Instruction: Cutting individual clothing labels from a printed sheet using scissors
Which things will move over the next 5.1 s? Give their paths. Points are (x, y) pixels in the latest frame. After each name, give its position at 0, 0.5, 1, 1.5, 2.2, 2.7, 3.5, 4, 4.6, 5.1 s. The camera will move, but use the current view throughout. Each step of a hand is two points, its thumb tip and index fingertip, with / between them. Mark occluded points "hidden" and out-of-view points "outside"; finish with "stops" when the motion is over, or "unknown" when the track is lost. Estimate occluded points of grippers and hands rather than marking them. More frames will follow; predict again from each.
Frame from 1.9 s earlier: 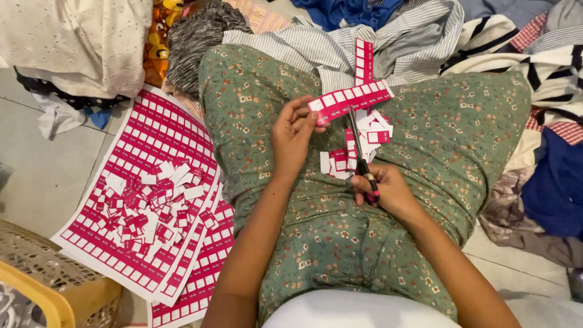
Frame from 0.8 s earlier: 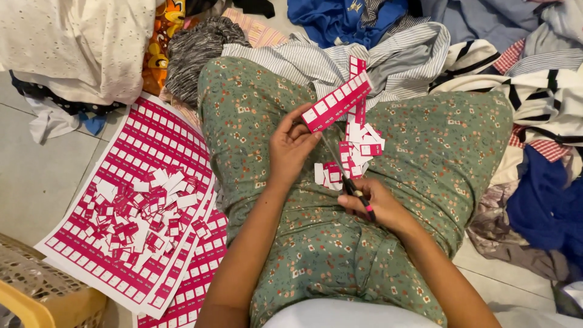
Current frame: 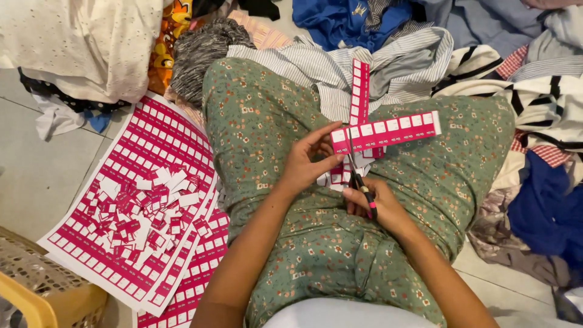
pink and white label strip: (385, 132) (377, 137) (374, 138) (371, 132) (370, 130) (370, 129) (371, 129) (369, 129) (368, 128) (364, 128)
left hand: (344, 160)/(337, 123) (345, 162)/(340, 126) (345, 163)/(338, 128) (345, 161)/(340, 125) (343, 161)/(337, 124) (343, 160)/(337, 122) (343, 160)/(337, 123) (341, 160)/(334, 123) (340, 159)/(332, 121) (337, 149)/(321, 111)

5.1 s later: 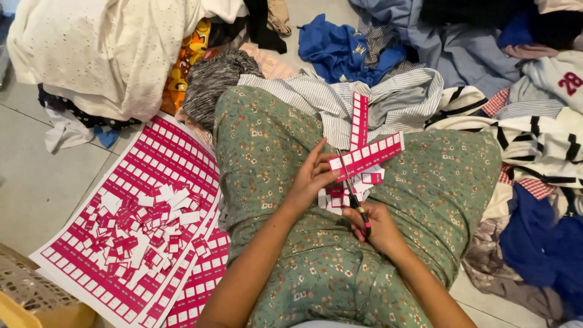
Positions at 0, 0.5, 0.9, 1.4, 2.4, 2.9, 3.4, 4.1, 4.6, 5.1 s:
scissors with black and pink handles: (352, 195) (348, 202) (346, 204) (387, 186) (418, 193) (403, 188) (362, 192) (350, 197) stops
pink and white label strip: (366, 157) (362, 159) (355, 163) (362, 161) (333, 191) (321, 190) (312, 180) (301, 179) stops
left hand: (341, 174)/(326, 139) (308, 144)/(344, 145) (309, 145)/(345, 148) (337, 173)/(342, 156) (363, 197)/(371, 176) (354, 205)/(361, 177) (351, 184)/(346, 159) (343, 179)/(336, 155) stops
right hand: (345, 211)/(355, 230) (342, 219)/(354, 236) (339, 223)/(351, 235) (375, 200)/(364, 206) (384, 199)/(385, 198) (370, 199)/(375, 194) (349, 206)/(348, 205) (341, 216)/(343, 215) stops

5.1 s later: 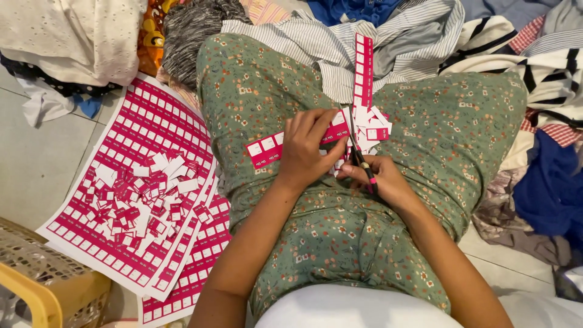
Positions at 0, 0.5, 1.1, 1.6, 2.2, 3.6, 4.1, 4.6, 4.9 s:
right hand: (343, 170)/(344, 171) (343, 172)/(345, 173) (343, 171)/(346, 175) (343, 171)/(346, 174) (343, 173)/(346, 175) (344, 170)/(348, 177) (345, 169)/(350, 179) stops

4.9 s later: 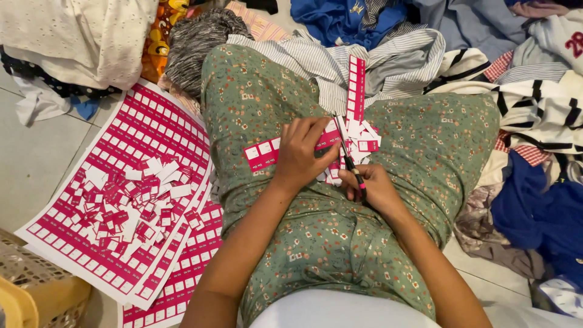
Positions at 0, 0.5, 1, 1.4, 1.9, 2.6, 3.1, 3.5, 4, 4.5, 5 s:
scissors with black and pink handles: (348, 159) (348, 158) (349, 157) (362, 148) (389, 140) (467, 130) (483, 34) (431, 126) (393, 132) (378, 150) (378, 152)
pink and white label strip: (295, 144) (294, 144) (295, 144) (294, 145) (299, 151) (295, 157) (290, 152) (266, 153) (296, 147) (301, 154) (307, 154)
left hand: (339, 141)/(331, 119) (339, 141)/(330, 118) (340, 144)/(333, 119) (340, 140)/(330, 114) (343, 153)/(337, 125) (331, 160)/(325, 135) (327, 142)/(317, 122) (302, 141)/(291, 122) (341, 150)/(334, 124) (345, 162)/(340, 133) (339, 166)/(336, 133)
right hand: (341, 173)/(345, 187) (341, 173)/(346, 189) (340, 173)/(347, 188) (356, 163)/(345, 172) (368, 146)/(359, 156) (446, 138)/(422, 140) (461, 67)/(436, 82) (405, 144)/(397, 147) (364, 150)/(367, 147) (347, 159)/(358, 153) (349, 163)/(356, 157)

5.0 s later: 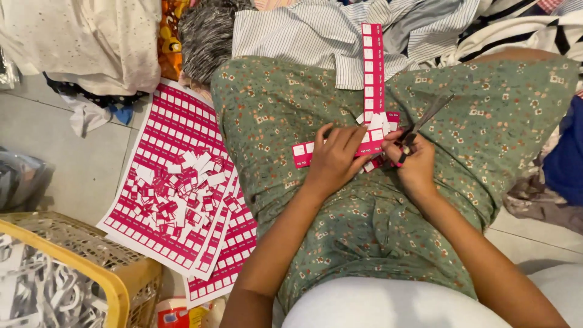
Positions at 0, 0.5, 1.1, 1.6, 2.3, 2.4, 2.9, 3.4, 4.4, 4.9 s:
scissors with black and pink handles: (412, 132) (399, 128) (404, 129) (381, 136) (368, 141) (367, 140) (364, 144) (354, 153) (358, 148) (359, 151)
pink and white label strip: (338, 148) (333, 142) (335, 138) (317, 135) stops
left hand: (371, 156)/(366, 125) (366, 147)/(362, 120) (364, 141)/(355, 118) (350, 133)/(338, 111) (351, 133)/(335, 110) (351, 133)/(337, 111) (347, 129)/(331, 109) (344, 132)/(333, 111) (343, 138)/(339, 114) (344, 132)/(335, 108)
right hand: (381, 145)/(388, 138) (369, 149)/(378, 137) (376, 143)/(383, 138) (371, 153)/(362, 159) (365, 150)/(354, 167) (366, 150)/(354, 166) (361, 155)/(352, 171) (347, 169)/(352, 178) (352, 159)/(352, 172) (351, 172)/(354, 173)

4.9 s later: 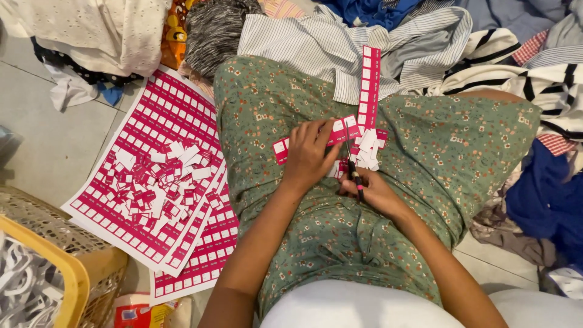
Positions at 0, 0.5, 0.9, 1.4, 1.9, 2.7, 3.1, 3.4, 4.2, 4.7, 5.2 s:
left hand: (340, 143)/(333, 119) (341, 145)/(335, 120) (342, 143)/(336, 120) (343, 145)/(336, 121) (343, 145)/(336, 120) (241, 117)/(154, 110) (251, 130)/(217, 109) (351, 161)/(347, 119) (340, 146)/(336, 120) (344, 147)/(339, 123) (344, 148)/(341, 124)
right hand: (342, 183)/(343, 185) (352, 171)/(345, 179) (352, 171)/(346, 179) (356, 166)/(345, 179) (355, 168)/(344, 180) (359, 165)/(347, 180) (363, 168)/(352, 181) (357, 166)/(345, 179) (354, 168)/(346, 178) stops

